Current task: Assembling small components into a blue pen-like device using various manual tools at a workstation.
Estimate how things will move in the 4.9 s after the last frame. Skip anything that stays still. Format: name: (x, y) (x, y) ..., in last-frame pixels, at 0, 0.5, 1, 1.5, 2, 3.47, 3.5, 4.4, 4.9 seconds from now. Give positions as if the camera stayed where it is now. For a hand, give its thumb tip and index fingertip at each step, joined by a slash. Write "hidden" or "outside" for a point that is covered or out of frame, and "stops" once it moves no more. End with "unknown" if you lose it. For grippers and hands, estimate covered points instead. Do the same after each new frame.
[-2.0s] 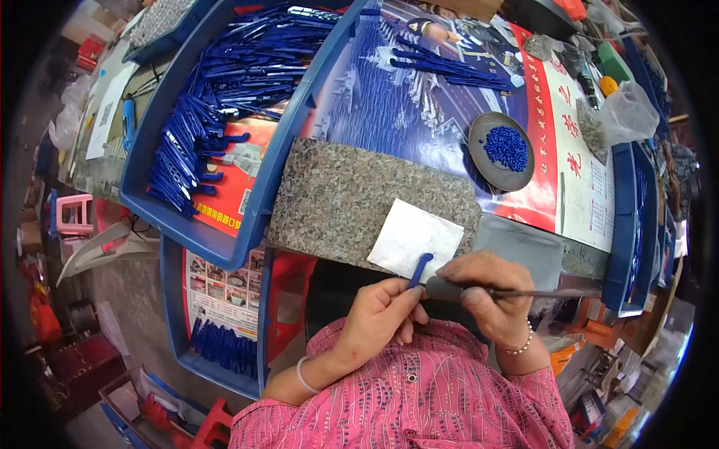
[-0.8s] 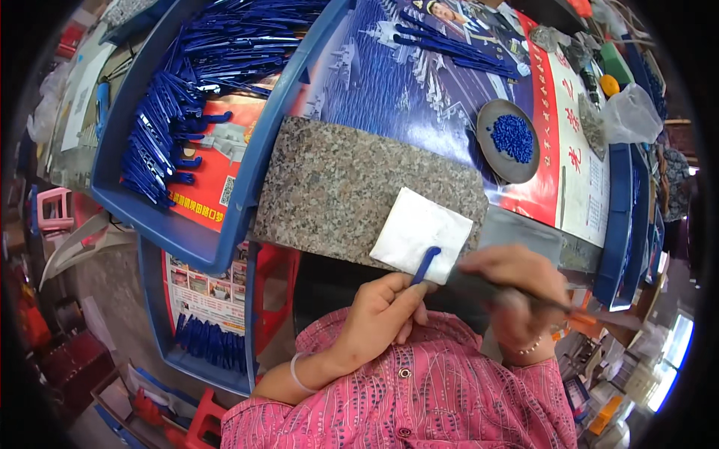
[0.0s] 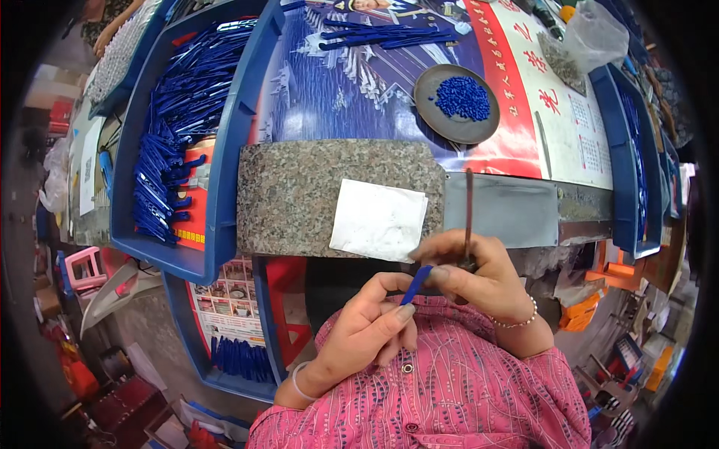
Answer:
blue plastic hooked pen-like piece: (413, 288) (416, 304) (422, 304) (427, 300) (427, 300) (413, 311) (414, 311) (418, 303) (415, 301)
thin rod hammer with dark cylindrical head: (469, 233) (467, 234) (466, 241) (458, 241) (458, 241) (458, 252) (458, 252) (455, 248) (453, 248)
left hand: (406, 308)/(414, 282) (418, 314)/(414, 289) (412, 316)/(414, 296) (416, 311)/(423, 298) (418, 311)/(425, 298) (415, 318)/(410, 301) (414, 318)/(410, 301) (419, 315)/(413, 295) (415, 314)/(409, 293)
right hand: (436, 269)/(424, 252) (435, 279)/(435, 269) (441, 273)/(440, 274) (438, 270)/(436, 274) (439, 270)/(434, 274) (434, 283)/(420, 285) (434, 283)/(420, 285) (435, 278)/(420, 280) (432, 278)/(416, 278)

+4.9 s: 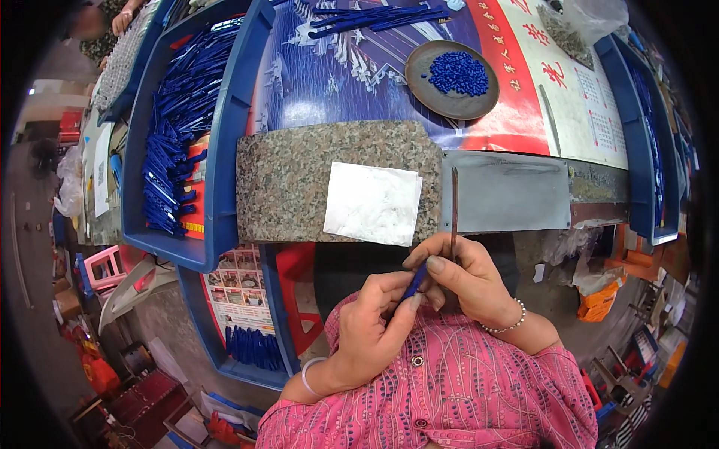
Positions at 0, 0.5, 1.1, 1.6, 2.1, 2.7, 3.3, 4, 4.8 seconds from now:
blue plastic hooked pen-like piece: (413, 286) (409, 283) (408, 283) (407, 273) (362, 226) (379, 214) (366, 219) (324, 232) (361, 228)
thin rod hammer with dark cylindrical head: (454, 230) (443, 231) (443, 232) (450, 232) (549, 105) (499, 95) stops
silver metal tweezers: (549, 119) (549, 119) (549, 119) (549, 119) (550, 112) (550, 106) (491, 172) (357, 215) (414, 199)
left hand: (415, 300)/(408, 277) (402, 297)/(407, 283) (397, 291)/(409, 282) (396, 289)/(402, 272) (353, 244)/(353, 222) (364, 236)/(366, 218) (349, 240)/(349, 226) (310, 251)/(308, 234) (343, 247)/(345, 230)
right hand: (430, 261)/(415, 262) (421, 261)/(410, 266) (420, 261)/(410, 264) (432, 270)/(423, 241) (545, 115)/(549, 84) (570, 117)/(557, 88) (514, 193)/(500, 166) (373, 214)/(352, 209) (419, 232)/(394, 184)

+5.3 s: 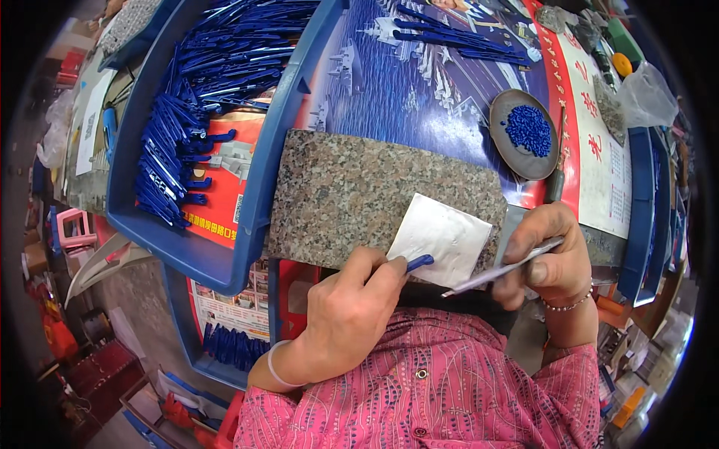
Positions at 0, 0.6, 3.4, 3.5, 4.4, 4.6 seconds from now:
silver metal tweezers: (503, 268) (484, 248) (462, 224) stops
right hand: (526, 271)/(506, 244) (496, 243)/(476, 236) (439, 246)/(449, 238) stops

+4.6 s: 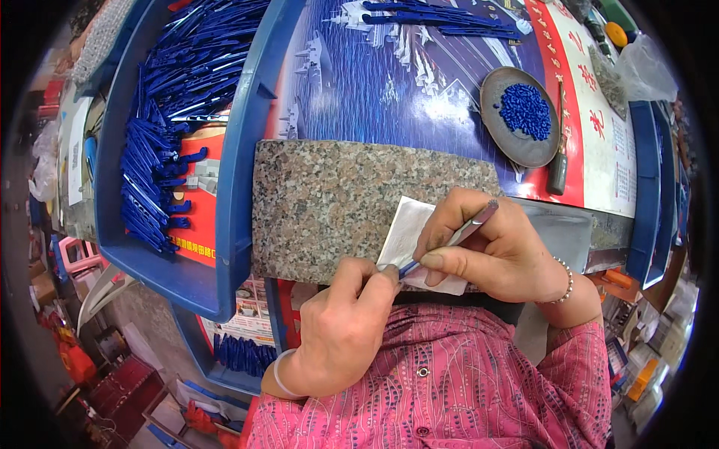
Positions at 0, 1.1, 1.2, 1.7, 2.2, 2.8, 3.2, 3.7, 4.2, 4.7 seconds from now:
blue plastic hooked pen-like piece: (404, 270) (402, 272) (401, 272) (400, 273) (385, 264) (382, 274) (383, 274) (385, 275) (382, 279) (382, 282)
silver metal tweezers: (454, 239) (457, 258) (459, 263) (449, 277) (433, 266) (444, 281) (429, 273) (425, 267) (412, 277) (407, 296)
right hand: (431, 263)/(439, 249) (427, 279)/(433, 270) (425, 286)/(436, 271) (422, 289)/(428, 286) (411, 276)/(417, 271) (422, 290)/(431, 277) (408, 281)/(413, 272) (405, 279)/(414, 267) (397, 291)/(402, 282) (391, 306)/(391, 299)

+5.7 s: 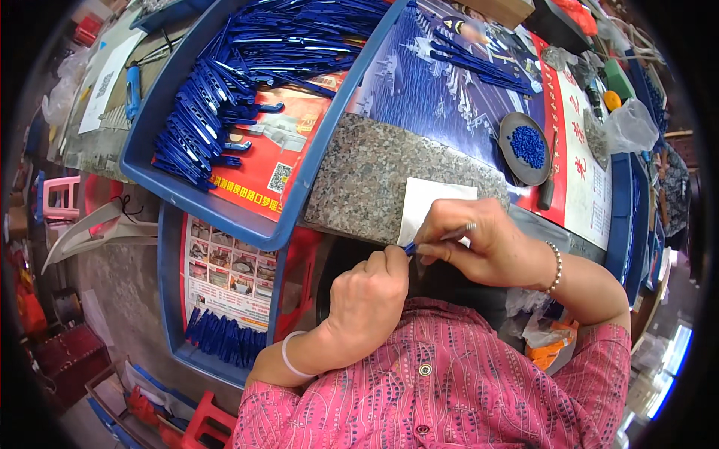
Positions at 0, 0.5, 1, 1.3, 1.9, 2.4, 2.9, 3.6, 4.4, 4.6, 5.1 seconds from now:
blue plastic hooked pen-like piece: (409, 249) (404, 249) (420, 263) (422, 278) (440, 272) (440, 257) (444, 255) (443, 252) (442, 257) (438, 255) (437, 263)
thin rod hammer with dark cylindrical head: (550, 174) (550, 174) (550, 174) (550, 174) (548, 177) (559, 189) (597, 215) (510, 271) (538, 305) (514, 266) (542, 267)
silver metal tweezers: (446, 237) (446, 232) (595, 203) (579, 198) (582, 206) stops
left hand: (388, 268)/(390, 271) (396, 261)/(386, 269) (415, 280)/(412, 259) (418, 299)/(420, 275) (434, 293)/(442, 272) (432, 276)/(447, 270) (431, 271)/(443, 271) (439, 269)/(449, 281) (441, 274)/(450, 286) (438, 269)/(444, 284) (433, 281)/(445, 281)
right hand: (431, 250)/(440, 246) (429, 249)/(437, 245) (588, 203)/(595, 189) (576, 208)/(584, 194) (551, 181)/(559, 161) (560, 181)/(567, 158) (587, 210)/(586, 202) (476, 258)/(475, 250) (487, 263)/(489, 256) (466, 261)/(469, 256) (497, 256)/(497, 253)

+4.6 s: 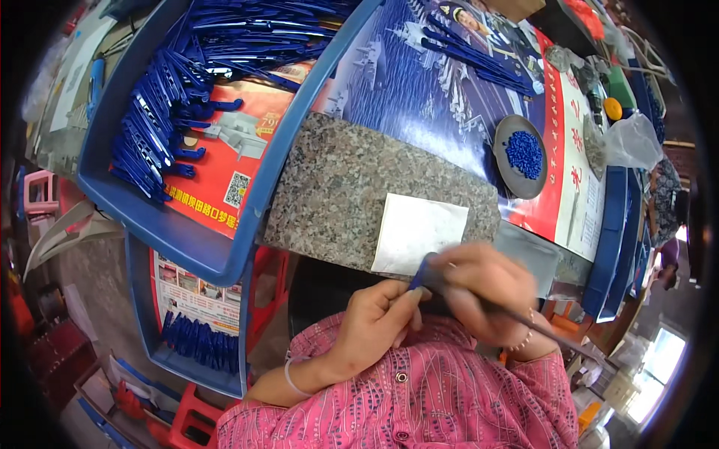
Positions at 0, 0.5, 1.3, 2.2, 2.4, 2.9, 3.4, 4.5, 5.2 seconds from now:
blue plastic hooked pen-like piece: (419, 276) (418, 285) (460, 333) (462, 335) (473, 328) (481, 330) (476, 334) (478, 347) (480, 338)
thin rod hammer with dark cylindrical head: (506, 312) (530, 309) (505, 283) (498, 290) (505, 284) (504, 285) (498, 287) (514, 303) (508, 303)
left hand: (418, 292)/(424, 307) (412, 306)/(425, 304) (444, 341)/(460, 322) (448, 347)/(455, 328) (459, 336)/(462, 320) (472, 336)/(470, 321) (467, 340)/(465, 334) (460, 354)/(466, 341) (461, 350)/(471, 339)
right hand: (451, 295)/(455, 290) (487, 293)/(488, 289) (480, 316)/(478, 312) (484, 317)/(479, 316) (497, 314)/(490, 312) (503, 312)/(495, 312) (495, 312)/(488, 314) (513, 331)/(488, 330) (511, 328)/(485, 325)

